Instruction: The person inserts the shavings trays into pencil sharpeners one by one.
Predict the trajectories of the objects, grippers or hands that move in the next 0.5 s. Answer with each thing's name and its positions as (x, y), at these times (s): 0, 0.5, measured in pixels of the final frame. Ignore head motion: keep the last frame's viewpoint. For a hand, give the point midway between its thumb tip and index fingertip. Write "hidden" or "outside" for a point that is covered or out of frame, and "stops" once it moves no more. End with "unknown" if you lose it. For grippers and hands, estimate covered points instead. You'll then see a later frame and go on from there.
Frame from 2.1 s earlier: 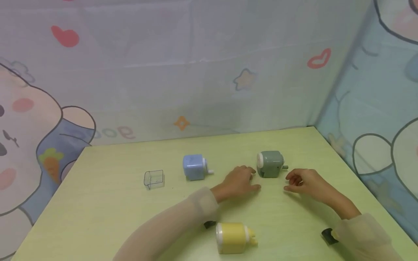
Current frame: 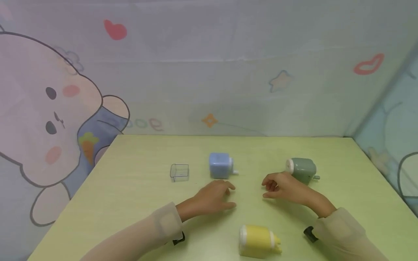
left hand: (238, 192) (227, 191)

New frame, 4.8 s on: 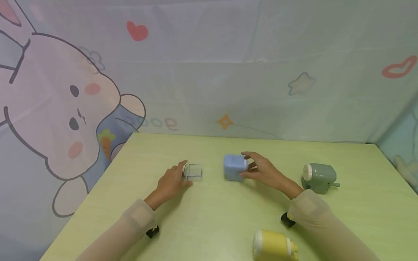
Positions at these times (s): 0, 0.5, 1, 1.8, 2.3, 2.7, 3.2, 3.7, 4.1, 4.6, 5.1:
clear plastic shavings tray: (193, 173) (193, 173) (193, 172) (196, 173) (199, 173) (201, 172) (207, 173) (211, 173) (213, 172) (216, 172) (217, 171)
left hand: (196, 168) (197, 169) (196, 169) (199, 169) (202, 169) (204, 169) (209, 169) (212, 169) (215, 168) (219, 168) (220, 168)

